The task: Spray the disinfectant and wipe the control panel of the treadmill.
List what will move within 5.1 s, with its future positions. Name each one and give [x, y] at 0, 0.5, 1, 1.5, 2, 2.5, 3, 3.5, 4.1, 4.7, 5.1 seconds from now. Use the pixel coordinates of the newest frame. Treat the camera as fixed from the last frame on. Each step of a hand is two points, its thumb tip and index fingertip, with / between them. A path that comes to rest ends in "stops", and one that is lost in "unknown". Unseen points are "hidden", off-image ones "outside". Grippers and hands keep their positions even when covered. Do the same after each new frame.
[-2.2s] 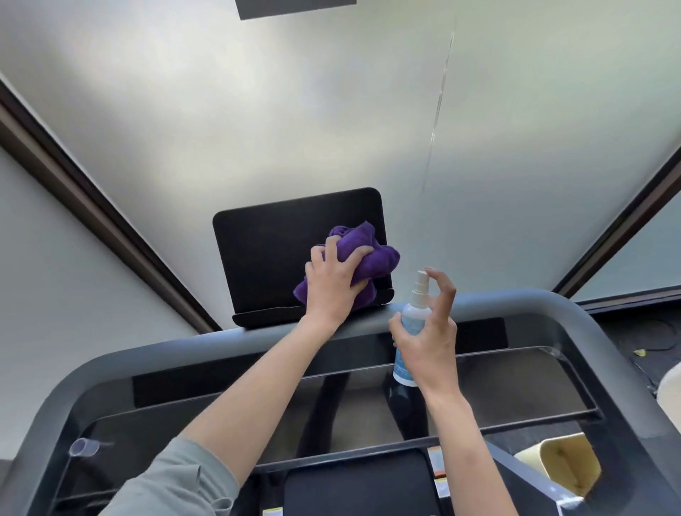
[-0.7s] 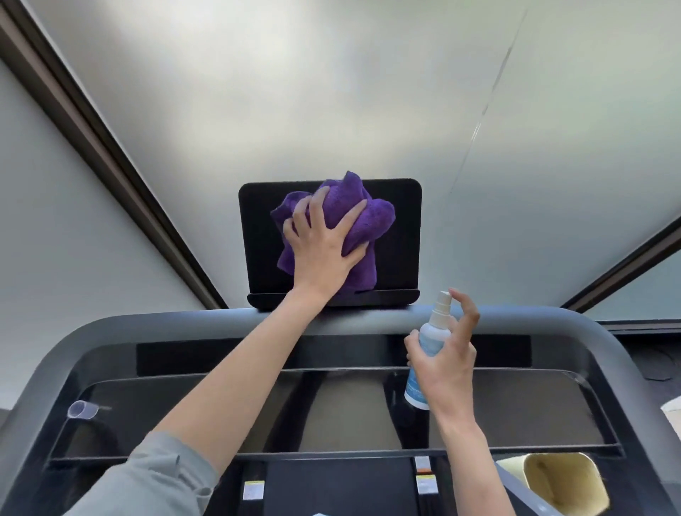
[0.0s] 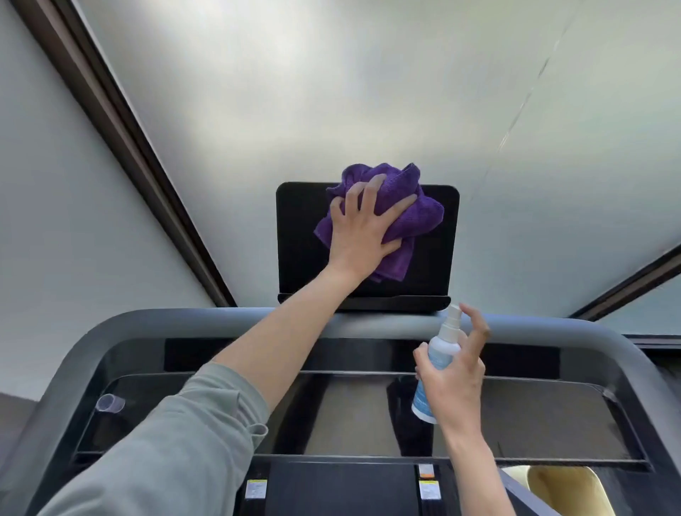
purple cleaning cloth: [383, 216] [307, 192] [292, 274] [426, 272] [328, 283] [348, 286] [281, 370] [227, 382] [186, 399] [245, 395] [368, 372]
white spray bottle with blue label: [439, 363] [464, 387] [437, 389] [471, 401] [453, 407] [447, 422] [398, 423] [367, 428] [330, 429] [392, 410] [536, 428]
left hand: [398, 235]/[408, 192] [316, 201]/[308, 163] [298, 287]/[287, 250] [445, 308]/[449, 269] [341, 303]/[342, 271] [363, 315]/[363, 281] [306, 398]/[306, 358] [263, 393]/[249, 379] [222, 405]/[205, 394] [283, 395]/[260, 386] [403, 370]/[378, 354]
right hand: [424, 346]/[455, 309] [448, 365]/[483, 329] [420, 369]/[449, 331] [449, 378]/[487, 341] [434, 385]/[467, 347] [427, 400]/[459, 359] [377, 401]/[404, 359] [352, 404]/[375, 364] [319, 407]/[334, 364] [374, 391]/[398, 349] [508, 403]/[548, 363]

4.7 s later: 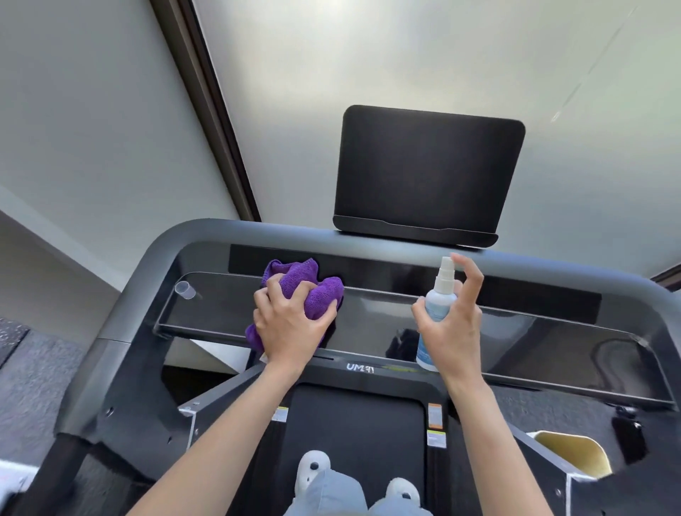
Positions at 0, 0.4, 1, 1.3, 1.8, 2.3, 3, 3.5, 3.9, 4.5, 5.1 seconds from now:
purple cleaning cloth: [298, 298] [409, 294] [567, 322] [616, 337] [457, 305] [288, 284] [334, 286] [501, 315] [592, 345] [597, 333] [607, 337]
white spray bottle with blue label: [436, 314] [573, 341] outside outside [594, 349] [452, 327] [484, 386] outside outside outside outside
left hand: [331, 302]/[311, 293] [443, 296]/[420, 280] [616, 337]/[589, 310] [663, 359]/[640, 331] [486, 327]/[478, 305] [309, 294]/[301, 274] [365, 291]/[347, 275] [541, 328]/[516, 308] [634, 370]/[611, 344] [637, 352]/[632, 335] [638, 360]/[638, 343]
right hand: [420, 299]/[450, 258] [547, 322]/[596, 282] [671, 358]/outside outside [568, 326]/[623, 293] [433, 309]/[467, 269] [468, 362]/[515, 325] [670, 400]/outside outside outside outside

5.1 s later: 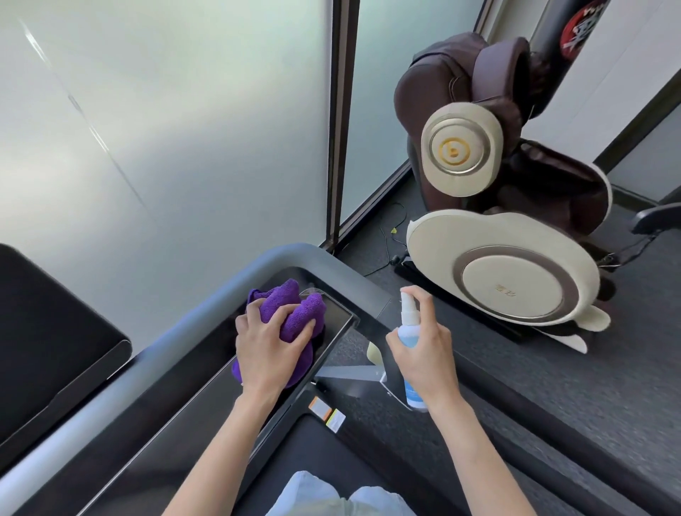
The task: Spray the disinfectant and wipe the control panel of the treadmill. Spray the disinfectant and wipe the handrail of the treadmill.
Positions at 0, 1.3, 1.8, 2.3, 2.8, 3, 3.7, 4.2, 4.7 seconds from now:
purple cleaning cloth: [283, 325] [383, 305] [314, 262] [407, 323] [350, 307] [368, 312] [294, 340] [354, 373] [456, 494]
white spray bottle with blue label: [412, 347] [462, 359] [469, 352] [486, 349] [478, 362] [473, 357] [430, 364] [521, 410] [593, 443]
left hand: [310, 321]/[302, 307] [426, 312]/[405, 310] [353, 254]/[331, 251] [454, 348]/[439, 330] [384, 307]/[364, 286] [408, 318]/[391, 299] [318, 334]/[310, 324] [377, 360]/[362, 344] [466, 465]/[444, 446]
right hand: [395, 332]/[400, 293] [440, 342]/[453, 301] [448, 336]/[460, 295] [462, 329]/[482, 291] [457, 344]/[475, 304] [454, 338]/[468, 300] [414, 346]/[424, 306] [497, 388]/[509, 345] [564, 432]/[567, 386]

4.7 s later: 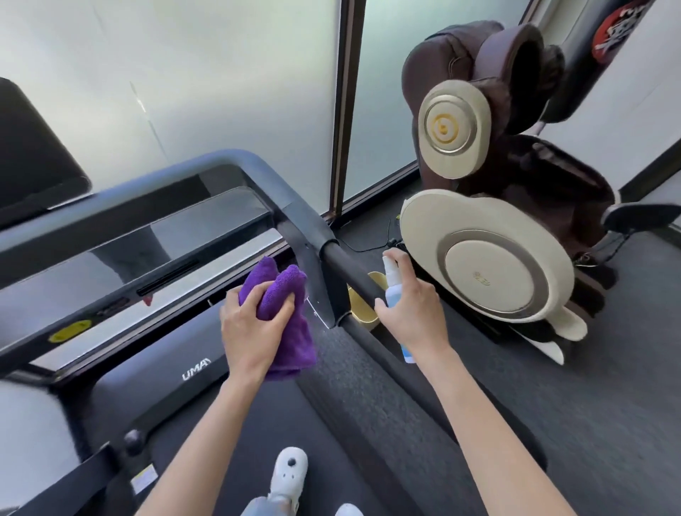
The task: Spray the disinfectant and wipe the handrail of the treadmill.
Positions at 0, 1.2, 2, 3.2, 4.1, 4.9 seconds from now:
purple cleaning cloth: [277, 315] [315, 328] [357, 368] [370, 286] [362, 283] [397, 318]
white spray bottle with blue label: [398, 305] [485, 395] [573, 509] [600, 462] [524, 339] [534, 355]
left hand: [290, 296]/[280, 283] [331, 309]/[324, 292] [375, 351]/[368, 331] [391, 282]/[371, 265] [378, 269]/[355, 256] [416, 309]/[385, 291]
right hand: [381, 296]/[385, 255] [473, 376]/[477, 334] [552, 483]/[570, 437] [565, 433]/[587, 398] [494, 328]/[506, 294] [511, 354]/[523, 332]

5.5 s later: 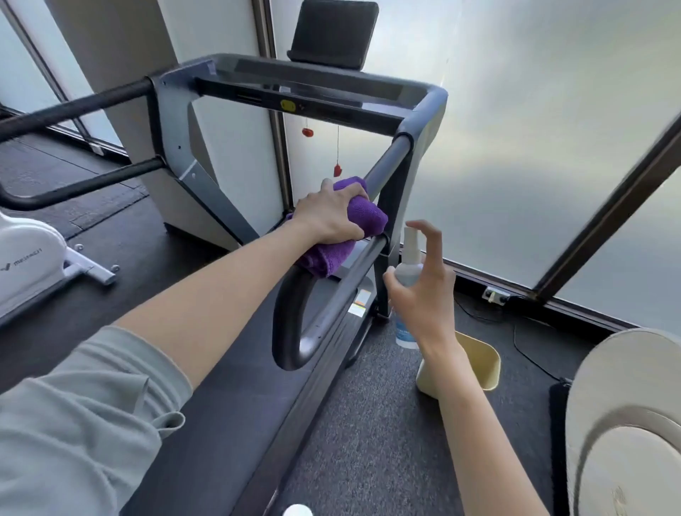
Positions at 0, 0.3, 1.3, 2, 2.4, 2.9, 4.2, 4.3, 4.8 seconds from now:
purple cleaning cloth: [338, 225] [364, 196] [372, 183] [301, 281] [345, 226] [381, 165] [352, 206] [345, 214] [297, 275]
white spray bottle with blue label: [409, 286] [404, 264] [410, 258] [382, 287] [381, 250] [410, 252] [380, 242] [376, 250] [354, 327]
left hand: [360, 231]/[364, 198] [382, 195]/[382, 167] [392, 183]/[390, 154] [328, 277]/[319, 228] [367, 213]/[357, 175] [405, 154]/[397, 171] [372, 193]/[369, 203] [366, 200]/[362, 212] [320, 265]/[319, 274]
right hand: [394, 271]/[407, 227] [392, 252]/[404, 212] [398, 244]/[412, 205] [367, 272]/[380, 230] [370, 236]/[384, 197] [402, 243]/[418, 205] [372, 224]/[390, 187] [369, 232]/[388, 192] [349, 301]/[365, 266]

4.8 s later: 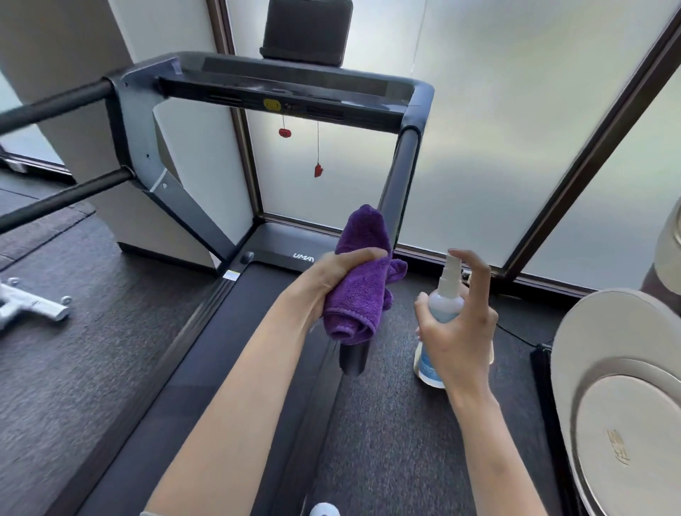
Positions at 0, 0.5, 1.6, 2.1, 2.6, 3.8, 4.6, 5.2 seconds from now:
purple cleaning cloth: [362, 276] [354, 353] [279, 403] [359, 331] [367, 291] [361, 347] [441, 382] [428, 320]
white spray bottle with blue label: [443, 319] [458, 390] [416, 439] [426, 437] [451, 387] [439, 297] [423, 277] [436, 249]
left hand: [391, 262]/[381, 271] [384, 348]/[333, 318] [309, 401]/[269, 352] [388, 335]/[330, 297] [395, 290]/[334, 263] [366, 321]/[327, 361] [431, 352]/[402, 397] [423, 297]/[391, 318]
right hand: [424, 294]/[451, 256] [431, 361]/[457, 317] [402, 410]/[420, 375] [409, 406]/[431, 370] [426, 367]/[445, 327] [420, 304]/[410, 276] [406, 281]/[394, 263] [421, 252]/[408, 232]

